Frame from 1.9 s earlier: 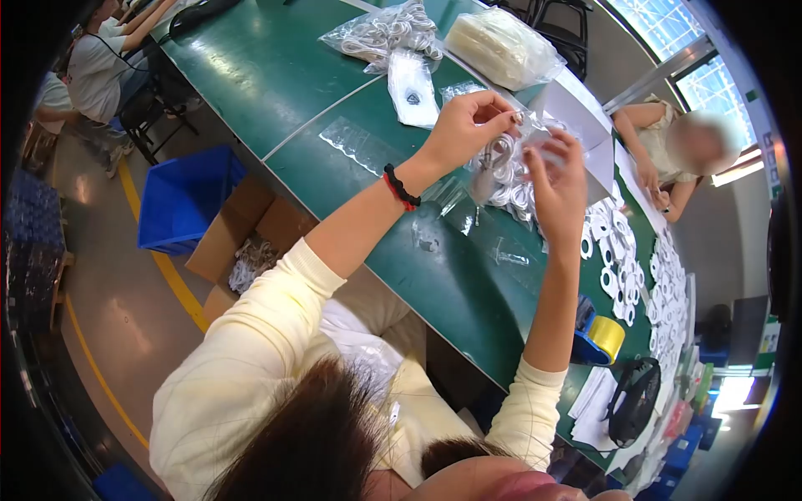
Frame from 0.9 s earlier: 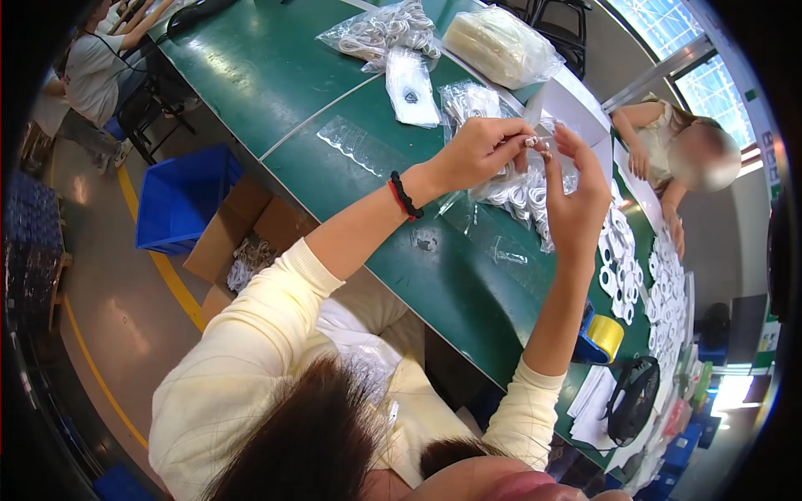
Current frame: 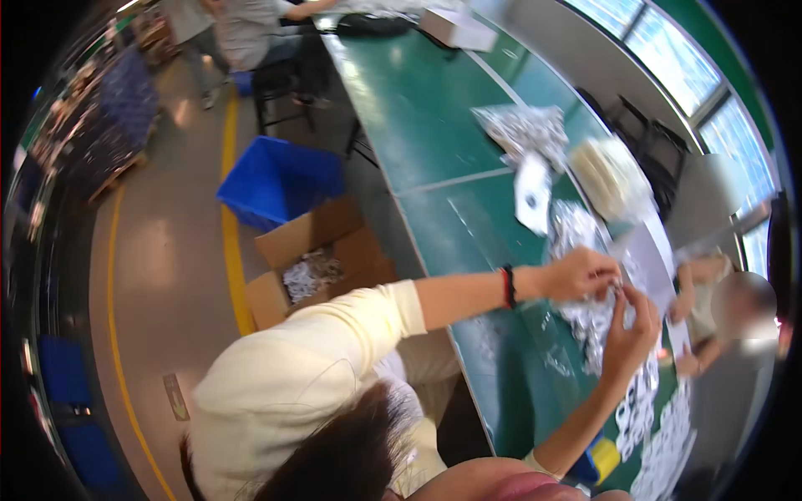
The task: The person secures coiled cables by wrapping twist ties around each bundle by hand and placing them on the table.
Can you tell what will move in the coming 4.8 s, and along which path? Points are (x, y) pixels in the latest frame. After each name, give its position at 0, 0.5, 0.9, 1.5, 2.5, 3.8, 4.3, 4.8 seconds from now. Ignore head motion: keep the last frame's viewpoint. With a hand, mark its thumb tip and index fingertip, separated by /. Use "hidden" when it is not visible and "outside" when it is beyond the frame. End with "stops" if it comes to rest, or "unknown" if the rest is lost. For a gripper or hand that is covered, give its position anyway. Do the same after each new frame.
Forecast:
coiled white cable in clear bag: (591, 304) (586, 308) (595, 305) (589, 311) (580, 250) (588, 292) (593, 304) (594, 314)
left hand: (613, 282)/(612, 286) (608, 299)/(609, 296) (608, 296)/(609, 292) (606, 297)/(616, 293) (595, 221)/(595, 219) (611, 264)/(614, 256) (609, 271)/(614, 269) (609, 270)/(617, 267)
right hand: (623, 296)/(626, 288) (627, 302)/(630, 299) (644, 303)/(645, 297) (625, 303)/(630, 300) (592, 307)/(591, 306) (622, 287)/(618, 283) (631, 293)/(631, 282) (636, 301)/(635, 288)

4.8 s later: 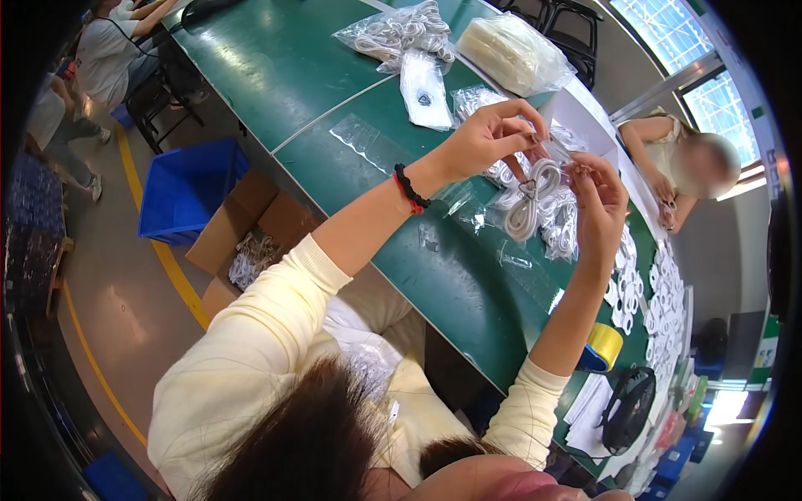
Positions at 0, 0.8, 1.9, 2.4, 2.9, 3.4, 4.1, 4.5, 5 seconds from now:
coiled white cable in clear bag: (531, 197) (519, 173) (562, 144) hidden hidden hidden hidden hidden hidden
coiled white cable in clear bag: hidden hidden hidden hidden (507, 152) (499, 153) (509, 174) stops
left hand: (532, 142)/(542, 136) (524, 131)/(532, 135) (507, 110)/(504, 100) (499, 151)/(495, 136) (500, 147)/(495, 137) (511, 120)/(521, 125) (537, 162)/(547, 154) (537, 164)/(548, 158) (536, 170)/(552, 168)
right hand: (581, 170)/(574, 155) (576, 164)/(560, 157) (585, 156)/(574, 148) (515, 174)/(525, 155) (515, 174)/(528, 172) (517, 163)/(527, 164) (561, 159)/(564, 147) (565, 163)/(567, 155) (566, 168)/(571, 165)

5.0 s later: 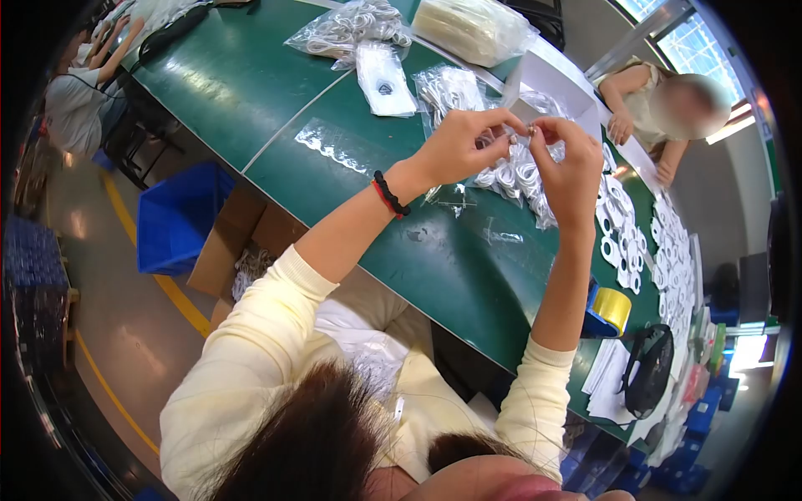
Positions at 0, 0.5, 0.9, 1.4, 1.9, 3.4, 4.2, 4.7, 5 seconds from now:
coiled white cable in clear bag: (484, 150) (486, 146) (483, 142) (481, 146) (478, 138) (294, 150) (253, 115) (374, 160) (386, 175)
left hand: (505, 140)/(521, 135) (507, 132)/(517, 127) (507, 133)/(514, 130) (506, 131)/(513, 124) (498, 119)/(508, 113) (317, 116)/(316, 125) (273, 73)/(280, 80) (426, 129)/(425, 138) (432, 145)/(431, 156)
right hand: (536, 132)/(541, 129) (536, 132)/(539, 126) (552, 130)/(555, 124) (527, 133)/(530, 124) (561, 122)/(565, 118) (466, 194)/(469, 189) (458, 225)/(459, 215) (460, 224)/(468, 200) (465, 225)/(472, 194)

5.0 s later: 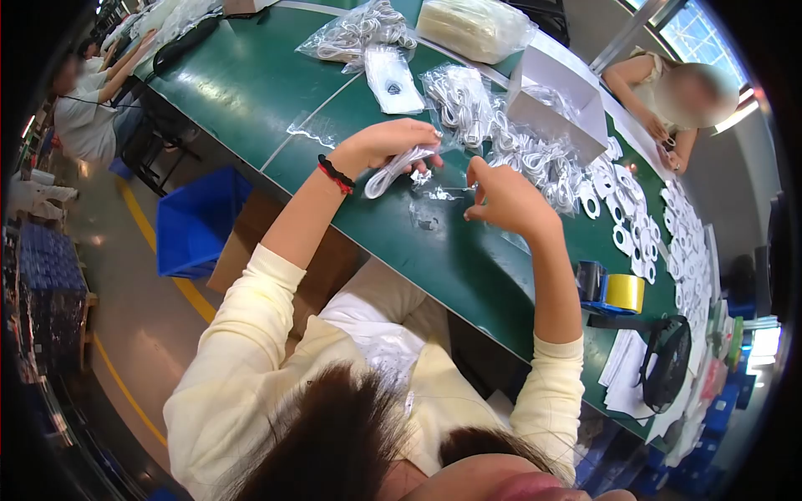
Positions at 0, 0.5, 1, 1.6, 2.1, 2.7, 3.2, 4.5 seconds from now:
coiled white cable in clear bag: (397, 169) (427, 158) (500, 141) (524, 138) (509, 147) (510, 147) (514, 137) hidden
left hand: (439, 139)/(439, 149) (457, 117)/(460, 128) (511, 109)/(515, 104) (531, 110)/(536, 99) (514, 100)/(519, 89) (499, 93)/(509, 97) (506, 100)/(512, 89) (359, 91)/(352, 83)
right hand: (475, 214)/(479, 183) (491, 153)/(499, 154) (539, 114)/(533, 112) (556, 114)/(550, 109) (552, 113)/(549, 101) (563, 120)/(552, 115) (541, 124)/(541, 104) (473, 109)/(493, 109)

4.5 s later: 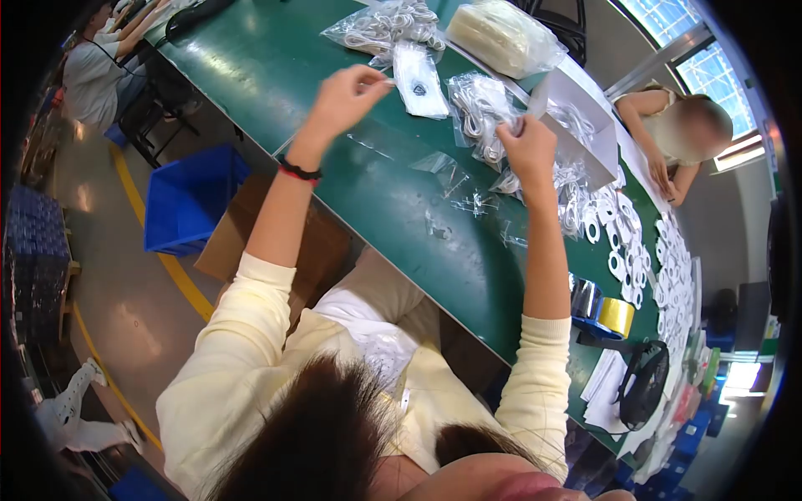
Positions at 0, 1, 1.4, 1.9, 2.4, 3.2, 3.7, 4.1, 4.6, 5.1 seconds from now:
coiled white cable in clear bag: (499, 135) (551, 181) (537, 163) (533, 163) (529, 164) (525, 160) (489, 107) (502, 118) (523, 161) (523, 156)
left hand: (392, 89)/(383, 79) (566, 175)/(567, 166) (556, 148)/(556, 143) (550, 143)/(553, 139) (553, 146)/(559, 142) (549, 140)/(550, 135) (497, 75)/(494, 76) (509, 87)/(506, 87) (542, 128)/(537, 122) (541, 132)/(535, 122)
right hand: (500, 125)/(517, 127) (600, 150)/(594, 143) (588, 155)/(580, 138) (586, 157)/(576, 132) (574, 148)/(573, 138) (612, 151)/(612, 148) (476, 204)/(472, 193) (519, 163)/(520, 152) (563, 145)/(553, 142) (569, 143)/(563, 136)

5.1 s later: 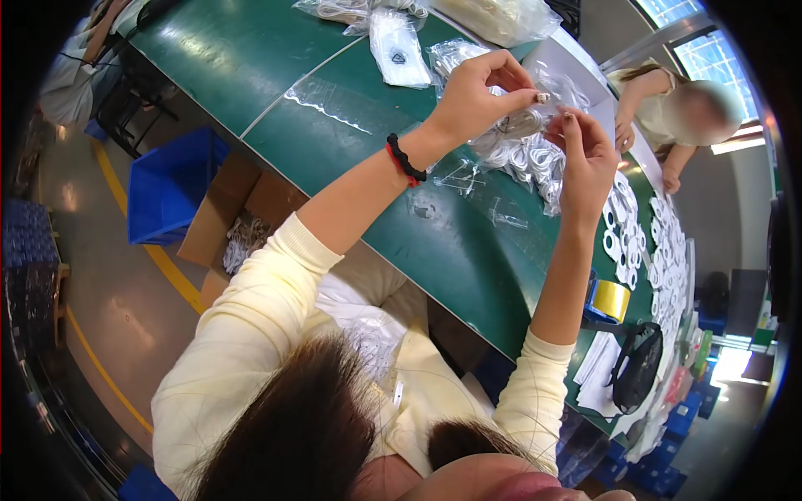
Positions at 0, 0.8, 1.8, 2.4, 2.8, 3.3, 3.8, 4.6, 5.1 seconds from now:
coiled white cable in clear bag: (514, 128) (517, 130) (529, 141) (528, 121) (573, 89) hidden hidden hidden hidden
coiled white cable in clear bag: hidden hidden hidden hidden hidden (487, 90) (503, 106) (510, 135) (502, 143)
left hand: (535, 101)/(527, 91) (538, 104)/(531, 94) (532, 97)/(544, 98) (531, 91)/(536, 76) (506, 60)/(497, 51) (478, 60)/(468, 52) (510, 87)/(509, 81) (531, 103)/(536, 95) (531, 115)/(539, 110)
right hand: (566, 116)/(559, 107) (562, 120)/(559, 113) (583, 132)/(573, 118) (571, 118)/(577, 91) (573, 88)/(558, 94) (493, 87)/(509, 80) (511, 97)/(540, 81) (557, 104)/(558, 93) (553, 116)/(555, 111)

